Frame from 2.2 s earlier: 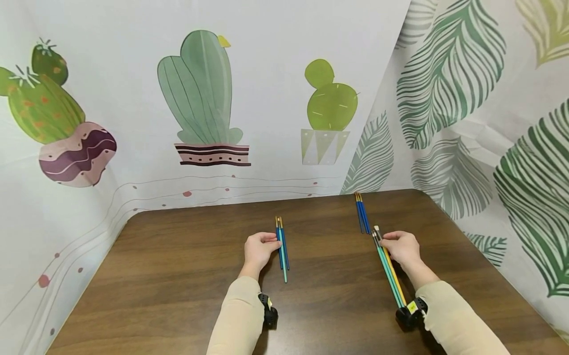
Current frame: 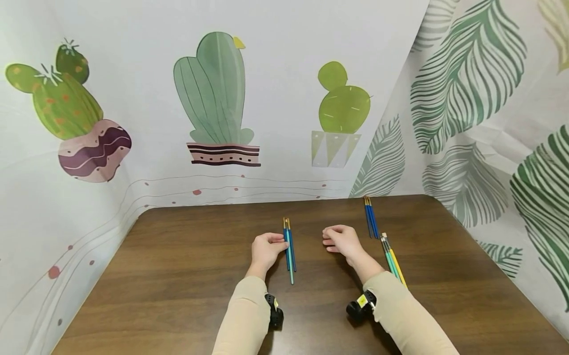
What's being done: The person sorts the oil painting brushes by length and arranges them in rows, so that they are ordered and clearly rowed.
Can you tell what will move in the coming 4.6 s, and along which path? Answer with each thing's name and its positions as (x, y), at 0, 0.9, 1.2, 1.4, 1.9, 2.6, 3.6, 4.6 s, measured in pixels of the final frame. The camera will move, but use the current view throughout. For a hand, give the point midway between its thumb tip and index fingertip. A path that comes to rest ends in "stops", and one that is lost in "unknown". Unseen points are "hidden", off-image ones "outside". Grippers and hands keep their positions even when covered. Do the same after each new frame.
short blue flat paintbrush: (292, 245) (292, 245) (291, 245) (291, 245) (292, 246) (298, 244) (321, 239) (346, 239)
right hand: (327, 232) (300, 231) (296, 231) (295, 231) (290, 235) (295, 232) (322, 227) (345, 228)

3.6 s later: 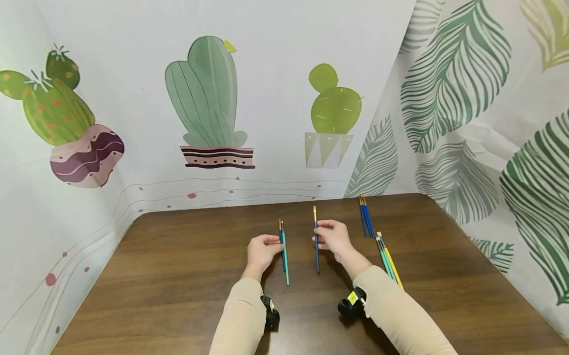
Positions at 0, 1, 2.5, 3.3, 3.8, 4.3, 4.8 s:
short blue flat paintbrush: (317, 240) (341, 239) (366, 232) (374, 225) (376, 221) (373, 217) (373, 215)
right hand: (317, 227) (340, 228) (365, 224) (375, 217) (377, 213) stops

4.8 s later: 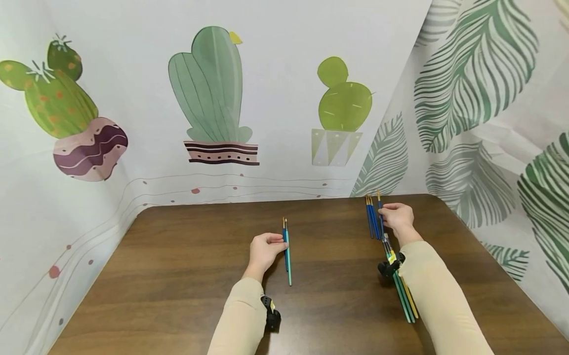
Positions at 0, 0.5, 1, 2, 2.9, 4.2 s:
right hand: (382, 209) (381, 209) (381, 212) (368, 215) (328, 223) (291, 232)

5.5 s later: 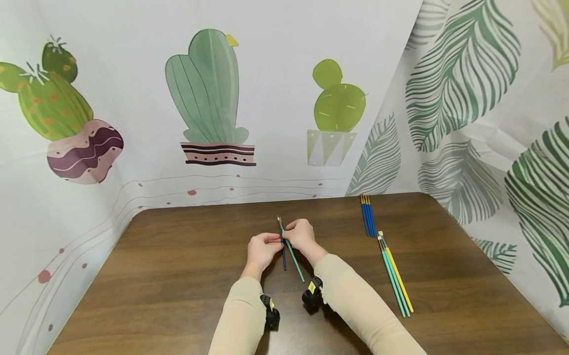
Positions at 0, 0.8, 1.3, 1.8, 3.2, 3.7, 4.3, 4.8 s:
long mint green paintbrush: (291, 249) (313, 247) (331, 248) (359, 246) (398, 267) stops
short blue fine paintbrush: (284, 245) (283, 243) (283, 244) (282, 244) (283, 243) (283, 242) (290, 239) (311, 231)
left hand: (283, 242) (285, 243) (285, 243) (285, 243) (285, 242) (285, 242) (291, 239) (311, 232)
right hand: (285, 233) (308, 229) (328, 229) (357, 225) (395, 249) (394, 250) (396, 253) (397, 254)

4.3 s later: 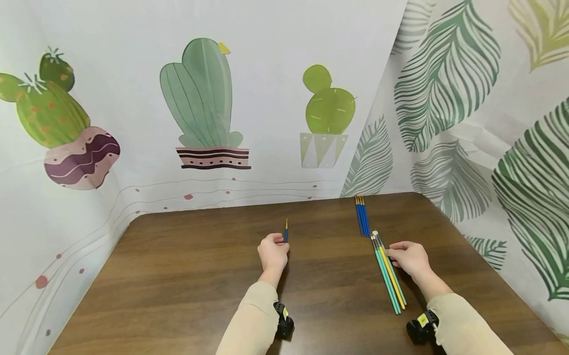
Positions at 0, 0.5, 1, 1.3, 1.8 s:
short blue fine paintbrush: (285, 241) (306, 232) (327, 227) (337, 220) (351, 214)
left hand: (286, 241) (306, 233) (328, 228) (338, 224) (351, 217)

